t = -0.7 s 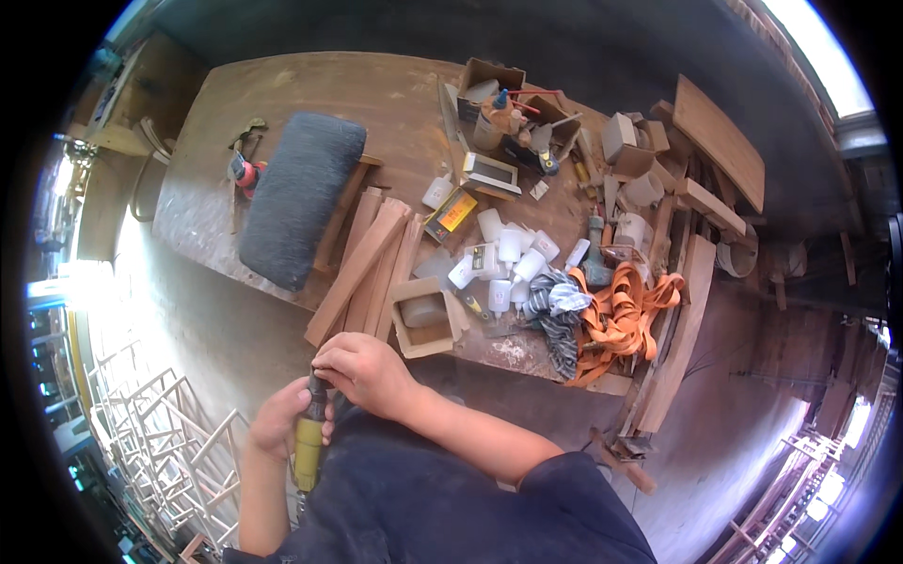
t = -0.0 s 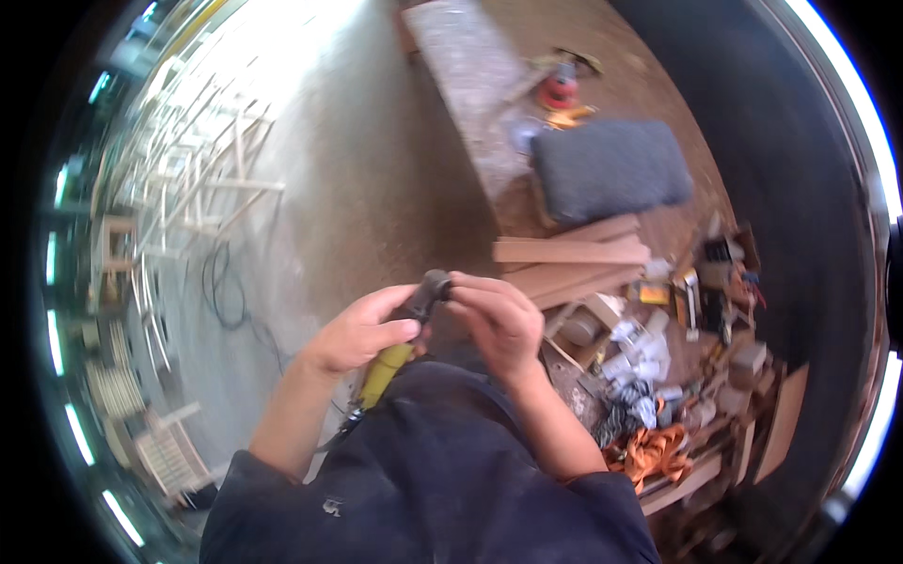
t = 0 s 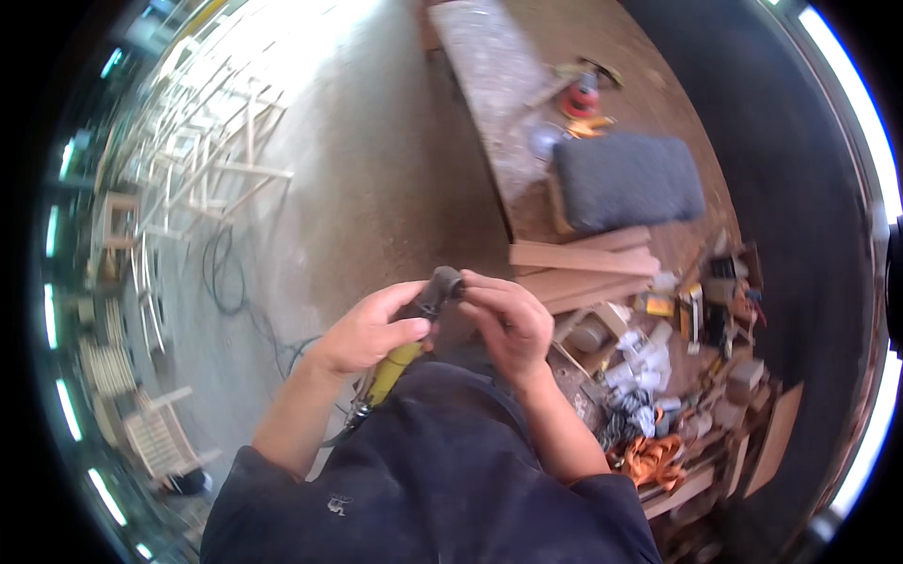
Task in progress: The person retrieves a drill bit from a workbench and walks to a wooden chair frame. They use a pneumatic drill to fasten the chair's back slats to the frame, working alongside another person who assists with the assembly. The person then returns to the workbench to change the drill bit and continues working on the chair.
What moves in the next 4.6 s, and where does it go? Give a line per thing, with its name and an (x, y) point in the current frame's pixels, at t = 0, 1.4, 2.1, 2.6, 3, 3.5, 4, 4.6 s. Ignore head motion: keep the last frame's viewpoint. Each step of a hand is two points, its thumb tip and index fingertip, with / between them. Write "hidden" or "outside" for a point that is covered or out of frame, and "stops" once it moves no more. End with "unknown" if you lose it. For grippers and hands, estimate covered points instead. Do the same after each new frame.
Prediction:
yellow pneumatic angle drill: (406, 345) (216, 426) (181, 417) (157, 406) (145, 406) (134, 410) (127, 393) (130, 393)
small dark drill bit: (463, 286) (155, 356) hidden hidden (126, 373) (136, 407) hidden hidden
teal air hose: (230, 285) (159, 341) (145, 337) (132, 338) (127, 376) (126, 412) (141, 416) (150, 412)
left hand: (428, 325)/(443, 296) (208, 418)/(214, 418) (177, 412)/(181, 413) (155, 404)/(158, 407) (143, 405)/(146, 407) (133, 409)/(135, 410) (127, 394)/(129, 395) (129, 394)/(131, 395)
right hand: (469, 304)/(474, 291) (155, 353)/(154, 356) (175, 303)/(177, 301) (154, 318)/(155, 317) (125, 372)/(126, 372) (135, 407)/(136, 407) (150, 421)/(151, 421) (152, 420)/(153, 419)

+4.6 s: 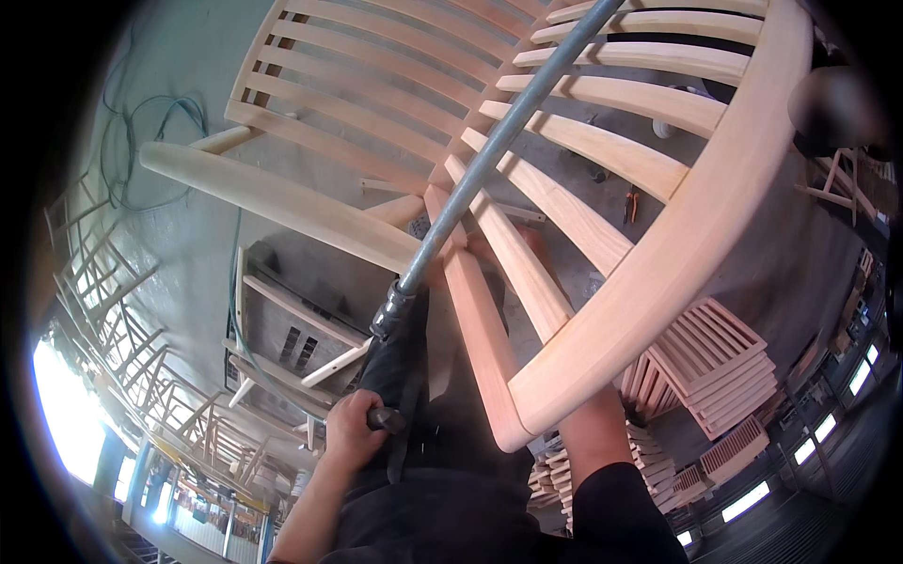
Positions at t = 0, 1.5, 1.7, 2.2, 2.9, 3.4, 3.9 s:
yellow pneumatic angle drill: (372, 419) (392, 406) (401, 406) stops
teal air hose: (176, 148) (196, 189) (194, 194) (193, 197) stops
left hand: (389, 423)/(376, 407) (403, 414)/(388, 395) (411, 417)/(397, 397) stops

